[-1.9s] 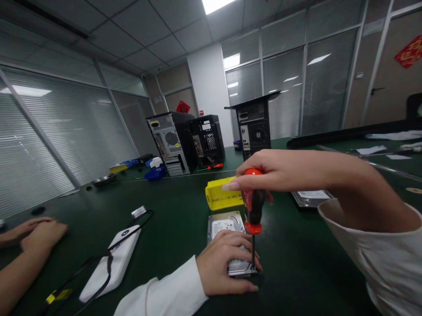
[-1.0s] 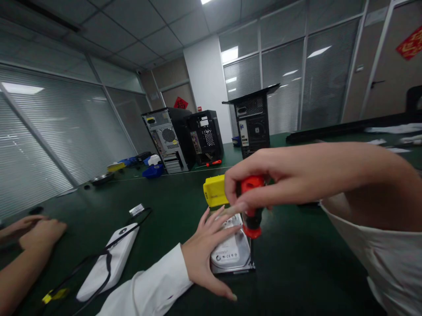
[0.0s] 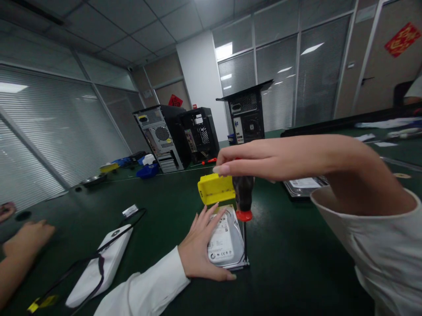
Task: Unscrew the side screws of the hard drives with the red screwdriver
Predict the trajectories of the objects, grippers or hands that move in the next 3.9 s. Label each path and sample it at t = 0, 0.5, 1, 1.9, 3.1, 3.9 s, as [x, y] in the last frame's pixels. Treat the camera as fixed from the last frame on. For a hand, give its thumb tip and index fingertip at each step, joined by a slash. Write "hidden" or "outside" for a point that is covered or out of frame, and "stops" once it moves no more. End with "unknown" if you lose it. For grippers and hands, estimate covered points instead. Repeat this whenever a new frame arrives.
red and black screwdriver: [244, 200] [238, 199] [227, 187] [253, 211] [222, 231] [184, 215]
hard drive with white label: [226, 239] [225, 240] [225, 240] [218, 238] [200, 241] [171, 222]
left hand: [229, 285]/[224, 210] [227, 285]/[220, 207] [226, 287]/[220, 206] [219, 287]/[204, 204] [198, 280]/[187, 224] [172, 246]/[169, 208]
right hand: [223, 176]/[220, 179] [225, 196]/[224, 187] [227, 220]/[223, 214] [242, 215]/[236, 220] [213, 248]/[206, 246] [175, 223]/[173, 212]

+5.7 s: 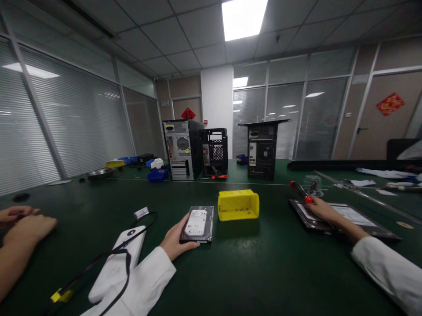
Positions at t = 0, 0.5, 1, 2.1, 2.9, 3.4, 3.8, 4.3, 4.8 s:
red and black screwdriver: [303, 194] [302, 195] hidden [295, 200] [296, 217] [277, 228] [279, 231] [284, 228] [292, 202]
hard drive with white label: [198, 224] [196, 224] [195, 224] [196, 222] [199, 215] stops
silver hard drive with QR-code label: [315, 216] [312, 216] hidden [309, 228] [311, 249] [298, 277] [288, 285] [280, 286] [279, 284]
left hand: [196, 244]/[188, 214] [196, 242]/[188, 214] [197, 244]/[188, 213] [202, 234]/[189, 211] [231, 258]/[220, 218] outside/[253, 232] outside/[253, 243] outside/[251, 246] outside/[254, 248]

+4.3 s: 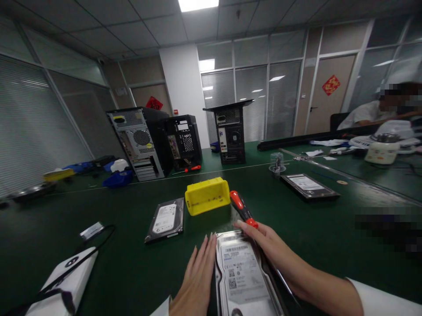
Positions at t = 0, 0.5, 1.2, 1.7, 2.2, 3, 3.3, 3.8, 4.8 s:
red and black screwdriver: [246, 215] [256, 184] [255, 182] [259, 184] [260, 183] [259, 183] [259, 183] [260, 183] [268, 176]
silver hard drive with QR-code label: [245, 276] [245, 274] [241, 259] stops
left hand: outside/[217, 240] outside/[219, 242] [195, 198]/[199, 198] [206, 197]/[203, 191] [235, 201]/[236, 200] [234, 200]/[234, 199] [234, 200]/[233, 199] [234, 199]/[232, 198] [236, 203]/[237, 200]
right hand: [237, 223]/[234, 231] [251, 186]/[250, 196] [250, 178]/[250, 187] [253, 179]/[248, 184] [254, 178]/[247, 182] [253, 179]/[253, 186] [254, 179]/[254, 185] [254, 179]/[254, 186] [258, 175]/[254, 187]

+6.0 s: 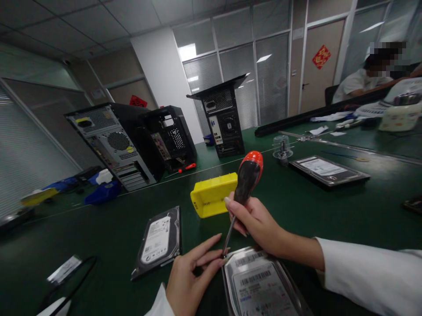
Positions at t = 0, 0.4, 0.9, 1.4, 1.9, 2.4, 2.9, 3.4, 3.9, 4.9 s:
small dark screw: [224, 255] [223, 256] [229, 254] [223, 255] [221, 257] [220, 255] [218, 256] stops
left hand: [222, 259]/[221, 237] [224, 257]/[222, 237] [227, 257]/[231, 250] [221, 256]/[228, 252] [219, 256]/[228, 252] [217, 256]/[226, 252] [216, 256]/[224, 253] stops
right hand: [225, 200]/[232, 219] [227, 195]/[234, 212] [226, 198]/[235, 217] [224, 200]/[235, 220] [226, 203]/[235, 222] [225, 206]/[233, 223] [224, 204]/[235, 224] [225, 204]/[234, 221] [223, 208]/[233, 224] [223, 207]/[233, 225]

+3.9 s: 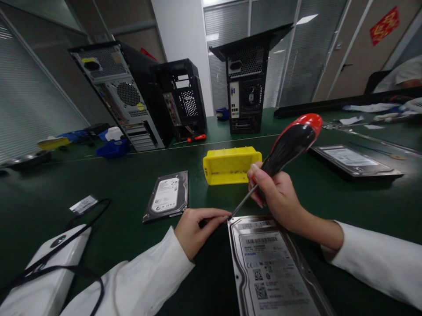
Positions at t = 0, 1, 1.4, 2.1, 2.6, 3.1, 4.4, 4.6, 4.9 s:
red and black screwdriver: [285, 153] [290, 149] [290, 148] [295, 149] [292, 151] [293, 147] [279, 157] [265, 168] [265, 171]
small dark screw: [229, 218] [229, 216] [229, 216] [229, 216] [230, 217] [230, 217] [229, 214] [241, 228] [244, 219]
left hand: [225, 217]/[233, 215] [224, 218]/[231, 215] [224, 217]/[231, 215] [224, 217]/[231, 214] [224, 217]/[232, 214] [225, 217]/[232, 215] [222, 224]/[232, 198] [221, 222]/[231, 199] [220, 221]/[229, 200]
right hand: [251, 169]/[255, 188] [252, 167]/[255, 189] [251, 168]/[255, 191] [250, 172]/[254, 191] [249, 176]/[252, 192] [251, 170]/[256, 190] [257, 163]/[255, 181] stops

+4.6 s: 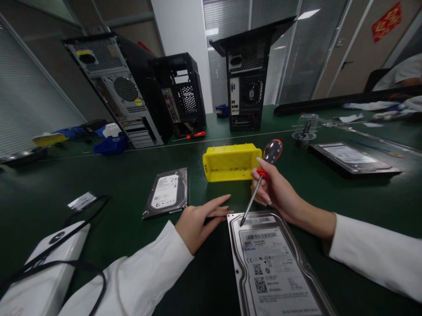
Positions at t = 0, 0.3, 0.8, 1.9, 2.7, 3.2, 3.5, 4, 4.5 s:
red and black screwdriver: [266, 165] [266, 167] [267, 165] [268, 164] [267, 165] [268, 164] [267, 164] [269, 165] [281, 143]
small dark screw: [241, 224] [245, 216] [240, 219] [240, 219] [240, 218] [240, 220] [240, 220] [238, 218] [234, 201]
left hand: [222, 218]/[231, 196] [221, 217]/[230, 197] [219, 214]/[231, 199] [221, 220]/[234, 210] [224, 224]/[236, 213] [224, 220]/[234, 206] [225, 220]/[236, 201] [221, 215]/[228, 185] [215, 200]/[221, 194]
right hand: [259, 159]/[257, 180] [259, 159]/[258, 178] [258, 160]/[258, 179] [257, 160]/[258, 179] [257, 160]/[258, 180] [258, 160]/[258, 180] [259, 160]/[258, 180] [261, 159]/[259, 180] [261, 147]/[258, 168]

